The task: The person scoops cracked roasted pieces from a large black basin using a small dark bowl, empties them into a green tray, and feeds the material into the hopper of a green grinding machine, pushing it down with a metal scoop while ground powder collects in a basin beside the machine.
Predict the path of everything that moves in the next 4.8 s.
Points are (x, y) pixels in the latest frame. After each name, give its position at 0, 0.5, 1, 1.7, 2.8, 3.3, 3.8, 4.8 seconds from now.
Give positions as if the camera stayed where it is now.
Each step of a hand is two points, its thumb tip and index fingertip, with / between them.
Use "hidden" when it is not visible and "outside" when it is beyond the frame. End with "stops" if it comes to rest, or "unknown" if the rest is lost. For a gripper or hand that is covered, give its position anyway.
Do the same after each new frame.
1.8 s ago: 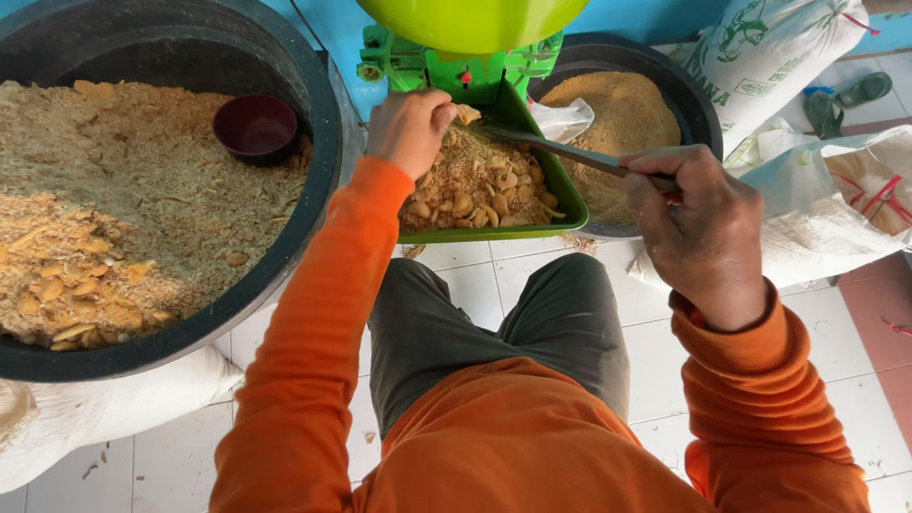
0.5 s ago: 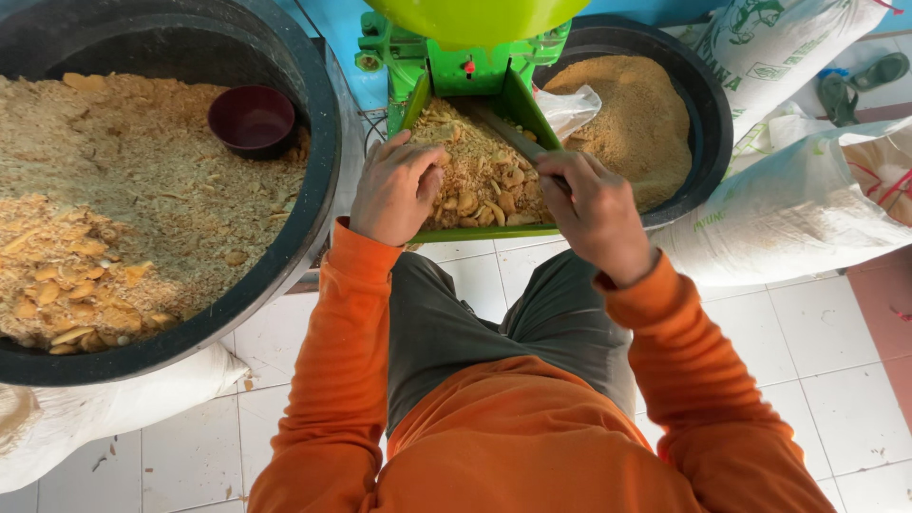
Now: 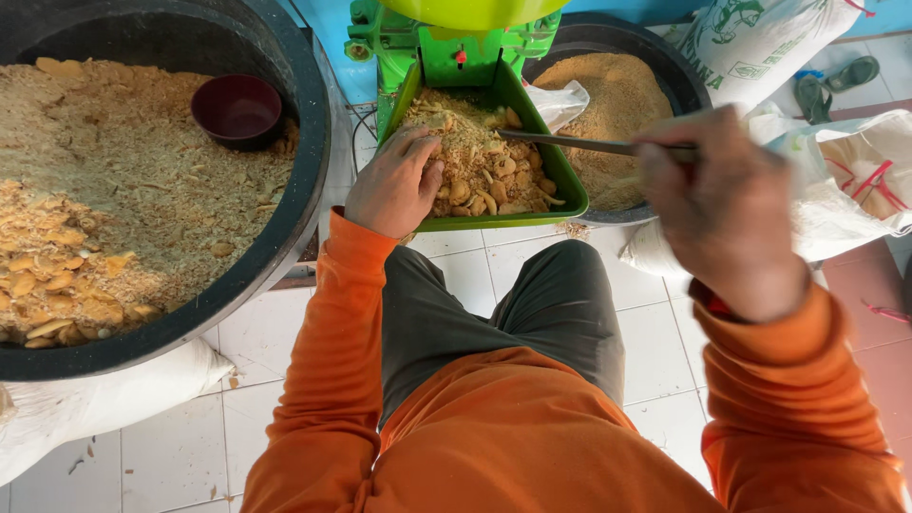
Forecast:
long metal scoop: (591, 144) (541, 149) (506, 131) (516, 123) (600, 158) (629, 191) (536, 141) (518, 124)
left hand: (438, 166)/(433, 142) (438, 169)/(436, 143) (438, 167)/(435, 141) (437, 166)/(434, 140) (512, 186)/(505, 172) (466, 175)/(465, 158) (439, 167)/(432, 144) (438, 169)/(437, 147)
right hand: (650, 142)/(663, 138) (576, 178)/(584, 177) (533, 181)/(535, 172) (542, 156)/(529, 139) (666, 177)/(686, 172) (713, 227)/(737, 231) (581, 198)/(588, 189) (547, 159)/(545, 149)

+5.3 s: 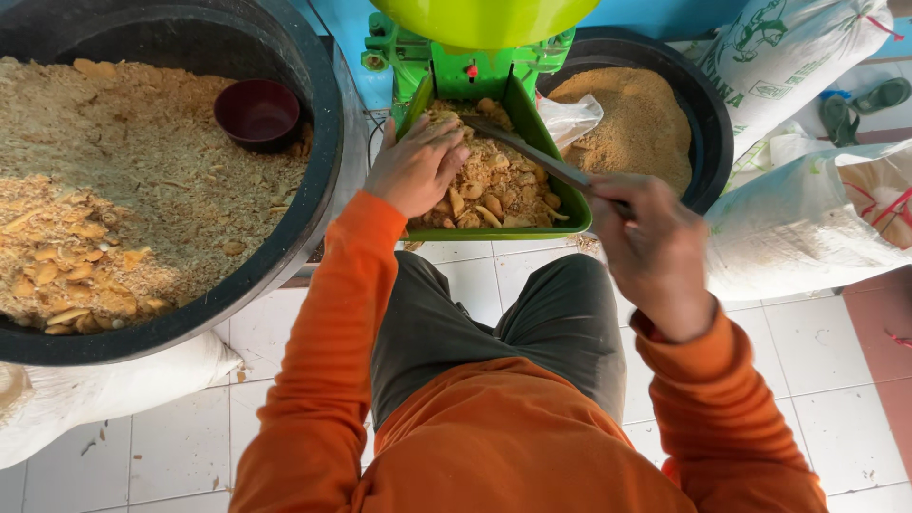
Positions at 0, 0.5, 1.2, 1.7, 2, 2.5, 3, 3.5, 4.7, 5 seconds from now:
long metal scoop: (542, 160) (538, 158) (523, 141) (546, 161) (508, 146) (518, 141) (533, 152) (564, 148) (582, 151) (560, 144)
left hand: (463, 152)/(459, 134) (451, 161)/(444, 143) (449, 159)/(443, 154) (447, 133)/(441, 131) (433, 165)/(432, 147) (444, 179)/(447, 158) stops
right hand: (599, 195)/(608, 193) (573, 191)/(572, 178) (549, 170)/(546, 161) (601, 200)/(606, 188) (549, 179)/(546, 169) (550, 178)/(546, 166) (562, 198)/(559, 179) (637, 184)/(636, 175) (655, 197)/(656, 189) (583, 156)/(590, 160)

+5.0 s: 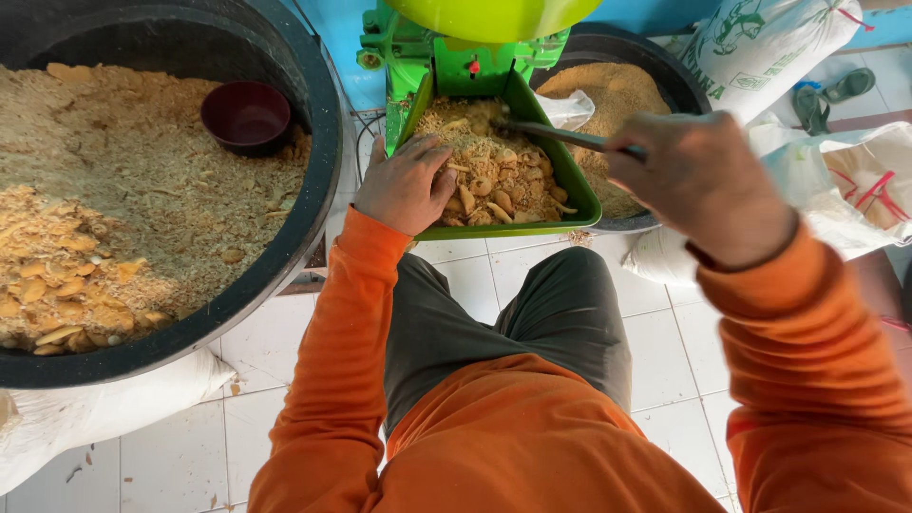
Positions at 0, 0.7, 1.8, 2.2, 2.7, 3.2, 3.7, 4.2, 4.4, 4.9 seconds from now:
long metal scoop: (570, 137) (528, 143) (531, 154) (508, 151) (534, 138) (539, 134) (547, 142) (533, 144) (525, 136) (524, 130)
left hand: (449, 175)/(445, 150) (449, 174)/(444, 150) (445, 175)/(440, 151) (442, 174)/(437, 148) (440, 175)/(441, 151) (439, 169)/(445, 156) (424, 138)/(425, 126) (430, 153)/(421, 136) (436, 154)/(424, 136) (439, 148)/(423, 146)
right hand: (594, 148)/(601, 152) (540, 173)/(543, 170) (551, 183)/(554, 180) (535, 179)/(539, 183) (534, 156)/(542, 156) (554, 154)/(560, 159) (568, 161)/(570, 168) (559, 174)/(563, 172) (537, 170)/(545, 165) (550, 151)/(550, 155)

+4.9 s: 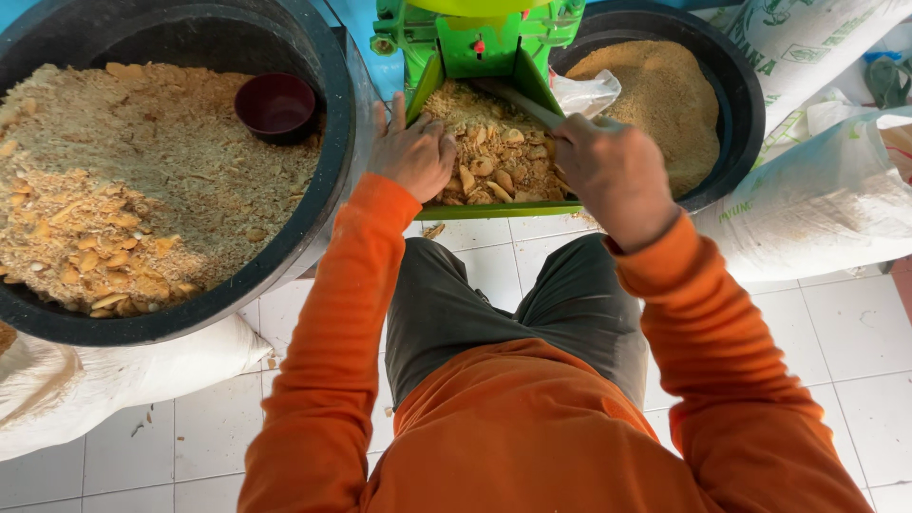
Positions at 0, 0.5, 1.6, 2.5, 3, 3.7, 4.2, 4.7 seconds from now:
long metal scoop: (533, 110) (531, 114) (571, 144) (609, 130) (606, 142) (539, 105) (555, 137) (552, 126)
left hand: (453, 132)/(439, 131) (443, 148)/(440, 132) (481, 162)/(477, 137) (487, 169)/(485, 145) (484, 161)/(483, 139) (489, 183)/(489, 157) (481, 188)/(486, 162) (473, 188)/(472, 159)
right hand: (560, 131)/(560, 135) (550, 138)/(553, 133) (596, 171)/(611, 172) (687, 139)/(709, 143) (676, 149)/(713, 157) (574, 132)/(601, 128) (584, 176)/(606, 170) (578, 179)/(593, 171)

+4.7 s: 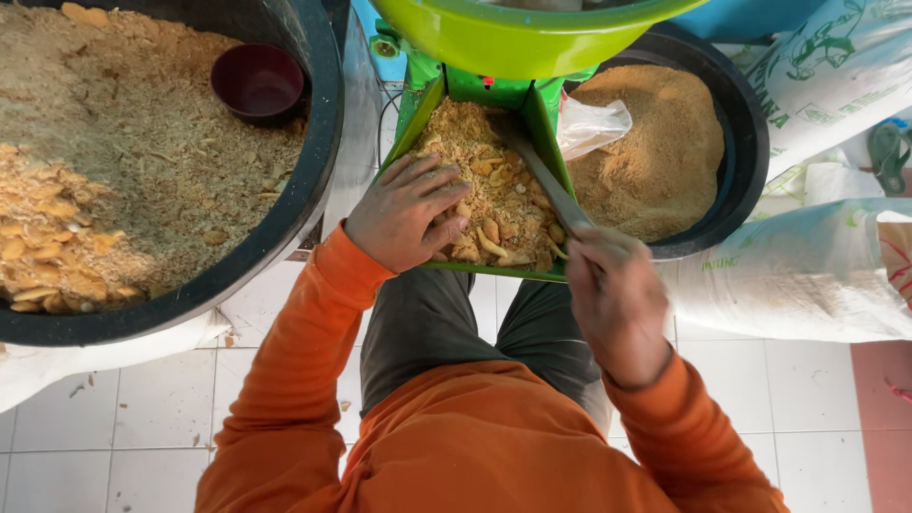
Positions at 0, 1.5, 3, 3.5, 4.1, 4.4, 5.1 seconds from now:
long metal scoop: (553, 187) (539, 187) (548, 208) (587, 211) (572, 172) (573, 216) (559, 205)
heap of cracked roasted pieces and crumbs: (496, 192) (487, 184) (487, 192) (449, 182) (460, 194) stops
left hand: (461, 221)/(464, 188) (465, 202)/(464, 174) (466, 203)/(467, 175) (538, 260)/(579, 190) (611, 214)/(618, 151) (526, 144)/(517, 85) (366, 133)/(373, 101)
right hand: (570, 247)/(588, 246) (545, 235)/(556, 233) (568, 246)/(577, 248) (605, 242)/(616, 244) (636, 239)/(651, 225) (585, 270)/(594, 254) (353, 133)/(388, 124)

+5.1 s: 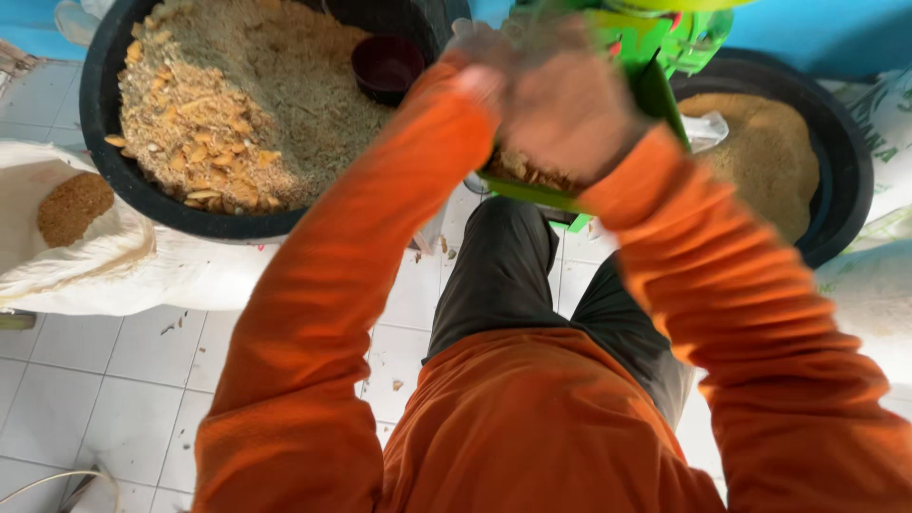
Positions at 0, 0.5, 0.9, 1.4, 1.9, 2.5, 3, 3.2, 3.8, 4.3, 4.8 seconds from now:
long metal scoop: (665, 174) (655, 166) (655, 146) (647, 133) (691, 155) (660, 139) (674, 164) (668, 165) (648, 134) (691, 159) (647, 138)
heap of cracked roasted pieces and crumbs: (530, 171) (589, 149) (596, 151) (593, 149) (605, 148) (608, 159) (605, 154) (599, 152) (590, 149) (603, 149) (595, 153)
left hand: (484, 104)/(493, 80) (567, 128)/(565, 108) (562, 143)/(560, 128) (570, 158)/(572, 137) (582, 187)/(588, 166) (584, 153)/(588, 150) (567, 135)/(574, 122) (559, 164)/(562, 151) (556, 173)/(563, 155) (570, 171)/(577, 153) (569, 171)/(579, 156)
right hand: (508, 66)/(530, 70) (658, 219)/(676, 183) (677, 186)/(687, 178) (650, 159)/(659, 145) (723, 175)/(734, 166) (674, 169)/(681, 162) (689, 198)/(699, 191) (689, 208)/(697, 202) (648, 166)/(661, 159) (717, 184)/(732, 179) (658, 179)/(668, 172)

